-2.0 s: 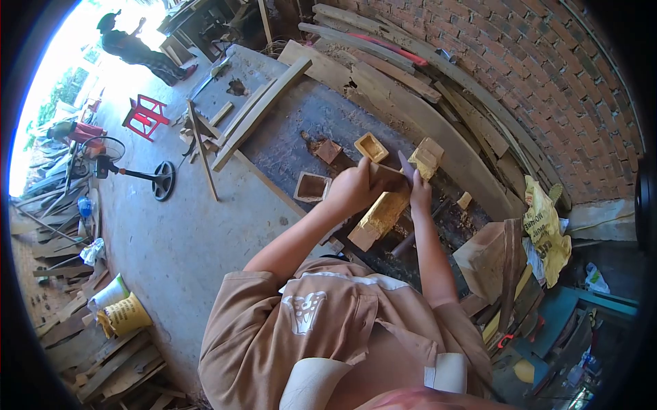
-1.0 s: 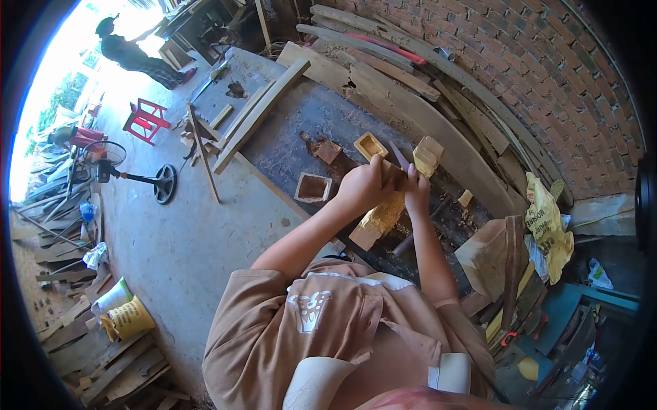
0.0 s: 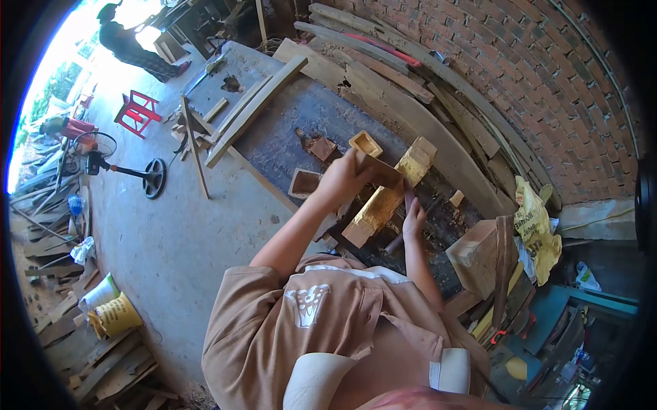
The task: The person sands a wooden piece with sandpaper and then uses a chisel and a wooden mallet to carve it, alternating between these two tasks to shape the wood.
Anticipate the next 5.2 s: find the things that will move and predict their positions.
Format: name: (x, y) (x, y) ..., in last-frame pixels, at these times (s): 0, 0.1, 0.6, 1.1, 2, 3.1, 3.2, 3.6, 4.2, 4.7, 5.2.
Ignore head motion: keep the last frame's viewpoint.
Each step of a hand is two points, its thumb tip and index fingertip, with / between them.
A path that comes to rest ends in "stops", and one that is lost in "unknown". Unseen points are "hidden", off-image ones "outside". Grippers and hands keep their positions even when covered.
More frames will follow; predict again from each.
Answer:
reddish-brown wooden board: (378, 170) (371, 172) (361, 176) (350, 178) (346, 180) (356, 173) (354, 174) (367, 176) (379, 184) (387, 196) (370, 182)
folded sandpaper: (409, 195) (408, 198) (401, 180) (373, 171) (395, 174) (371, 174) (382, 173) (389, 172) (407, 182) (406, 183) (396, 191)
left hand: (369, 171)/(357, 161) (357, 170)/(350, 164) (337, 161)/(340, 164) (332, 167)/(333, 168) (318, 171)/(322, 175) (339, 162)/(334, 167) (343, 163)/(337, 168) (358, 165)/(347, 169) (368, 183)/(359, 175) (380, 205)/(382, 180) (365, 185)/(352, 162)
right hand: (418, 198)/(410, 198) (417, 204)/(410, 208) (408, 185)/(406, 184) (368, 192)/(367, 186) (381, 181)/(382, 175) (361, 194)/(360, 189) (373, 196)/(372, 194) (380, 193)/(379, 193) (408, 193)/(404, 197) (411, 192)/(408, 194) (390, 199)/(390, 194)

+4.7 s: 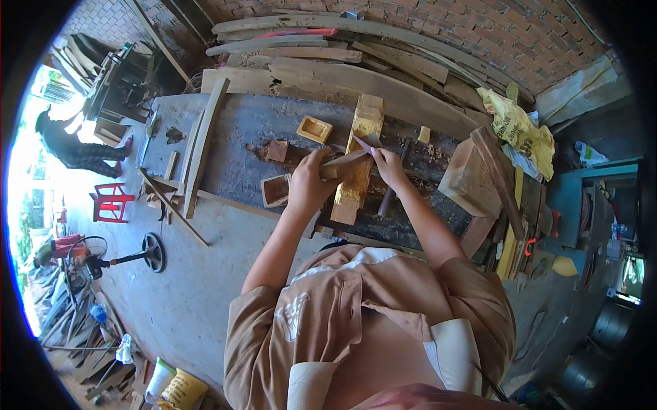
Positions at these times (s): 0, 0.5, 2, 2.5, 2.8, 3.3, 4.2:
reddish-brown wooden board: (344, 165) (323, 160) (342, 161) (342, 162) (340, 162) stops
folded sandpaper: (364, 143) (359, 156) (360, 138) (360, 138) (359, 138) (354, 137) (353, 137)
left hand: (342, 177)/(332, 153) (319, 165)/(298, 151) (334, 175)/(324, 155) (331, 178)/(323, 158) (328, 175)/(319, 156) (330, 164)/(320, 145) (327, 174)/(321, 154)
right hand: (372, 150)/(372, 153) (358, 166)/(356, 161) (363, 153)/(361, 153) (362, 148)/(363, 154) (362, 145)/(362, 152) (359, 146)/(361, 151) (360, 151)/(360, 157)

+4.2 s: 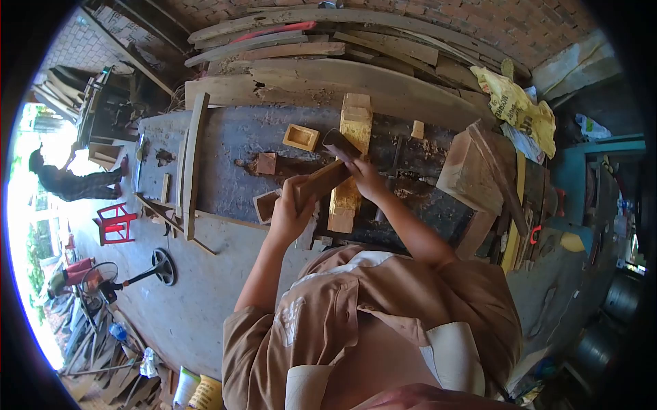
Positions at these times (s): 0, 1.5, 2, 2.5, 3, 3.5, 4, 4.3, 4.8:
reddish-brown wooden board: (321, 180) (335, 195) (330, 195) (322, 197) (322, 190) (327, 186) (329, 188) stops
folded sandpaper: (340, 147) (349, 157) (362, 157) (322, 164) (338, 160) (359, 161) (344, 158) (357, 156) (344, 162)
left hand: (312, 198)/(304, 177) (320, 218)/(322, 196) (302, 217)/(313, 193) (314, 214)/(322, 189) (303, 213)/(309, 190) (320, 199)/(317, 181) (322, 201)/(320, 189) (317, 204)/(316, 190) (318, 209)/(320, 193)
right hand: (349, 162)/(350, 166) (360, 166)/(361, 165) (371, 167)/(374, 169) (341, 182)/(337, 175) (351, 172)/(349, 165) (366, 175)/(366, 176) (358, 171)/(356, 167) (367, 168)/(365, 164) (358, 171)/(355, 168)

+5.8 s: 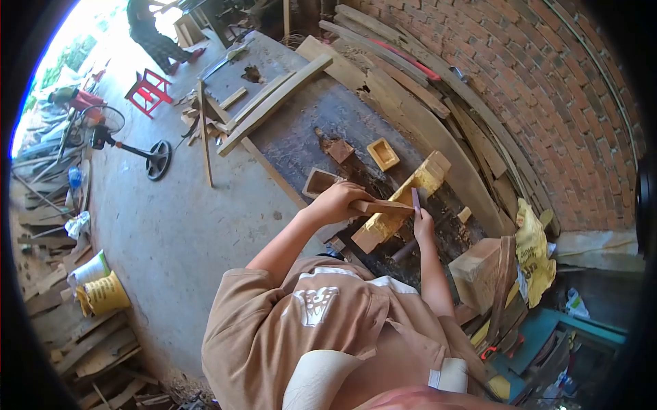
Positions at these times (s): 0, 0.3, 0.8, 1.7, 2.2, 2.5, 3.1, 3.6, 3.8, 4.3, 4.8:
reddish-brown wooden board: (380, 207) (350, 172) (282, 126) stops
folded sandpaper: (417, 200) (414, 200) (413, 199) (414, 201) (414, 201) (411, 199) (413, 200) (424, 197) (437, 211) (421, 180) (411, 174)
light tan wooden slat: (258, 100) (258, 100) (258, 100) (258, 100) (258, 101) (260, 100) (256, 78) (371, 150) (391, 176) (403, 192) (401, 187)
left hand: (366, 214)/(374, 198) (325, 159)/(322, 155) (256, 146)/(261, 148) (250, 147)/(242, 157) (236, 123)/(235, 118) (238, 121)/(238, 122) (231, 81)/(231, 85) (330, 144)/(331, 138) (365, 166)/(366, 158) (397, 195)/(406, 185) (396, 186)/(398, 180)
right hand: (416, 207)/(416, 213) (415, 207)/(417, 204) (412, 205)/(414, 203) (413, 207)/(416, 207) (412, 207)/(417, 207) (412, 203)/(415, 205) (413, 206)/(416, 203) (418, 209)/(419, 206) (432, 222)/(431, 223) (421, 193)/(418, 193) (413, 190)/(410, 188)

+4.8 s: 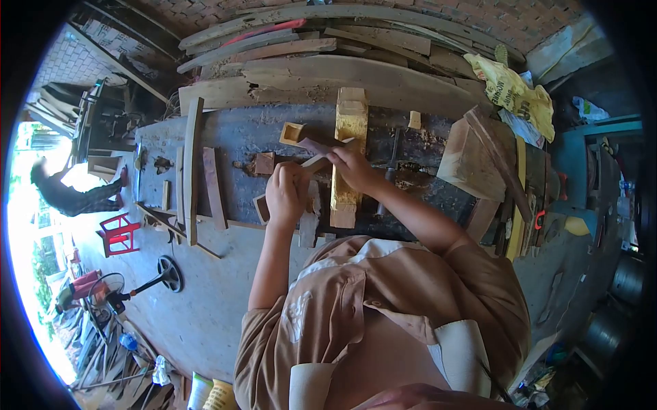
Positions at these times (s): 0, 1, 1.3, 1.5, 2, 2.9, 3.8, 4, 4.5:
folded sandpaper: (316, 143) (337, 138) (312, 145) (350, 138) (349, 138) (348, 135) (340, 146) (315, 157) (346, 134)
light tan wooden slat: (319, 162) (320, 164) (323, 160) (324, 166) (325, 168) (328, 161) (328, 174) (321, 177) (318, 170)
left hand: (304, 174)/(298, 170) (309, 175)/(303, 176) (311, 172)/(304, 173) (319, 179)/(312, 180) (320, 183)/(313, 182) (320, 169)/(312, 173) (326, 186)/(319, 189) (319, 186)/(311, 188) (311, 177)/(294, 156)
right hand: (329, 157)/(328, 154) (347, 147)/(352, 152) (329, 164)/(326, 159) (357, 147)/(361, 152) (355, 150)/(357, 151) (354, 148)/(355, 149) (352, 155)/(351, 152) (333, 172)/(329, 165) (352, 143)/(356, 146)

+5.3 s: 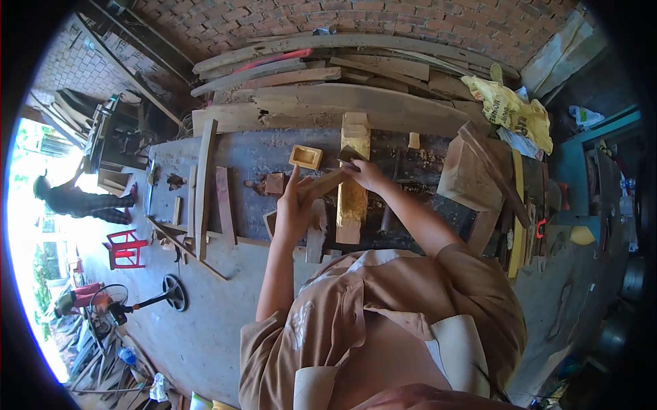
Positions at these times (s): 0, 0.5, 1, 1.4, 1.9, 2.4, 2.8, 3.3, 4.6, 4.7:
folded sandpaper: (350, 158) (329, 162) (332, 162) (343, 161) (327, 163) (318, 167) (339, 161) (352, 168) (341, 155) (334, 155)
left hand: (312, 193)/(297, 167) (315, 187)/(302, 166) (311, 196)/(296, 176) (314, 202)/(304, 181) (308, 201)/(291, 176) (304, 203)/(278, 181) (305, 205)/(277, 183) (298, 198)/(272, 175) (304, 201)/(287, 176) (307, 198)/(289, 173)
right hand: (343, 169)/(347, 165) (334, 178)/(326, 167) (335, 175)/(332, 172) (346, 171)/(349, 169) (330, 173)/(335, 174) (325, 176)/(330, 177) (344, 169)/(349, 172) (355, 171)/(355, 178) (340, 162)/(344, 167) (335, 160)/(339, 167)

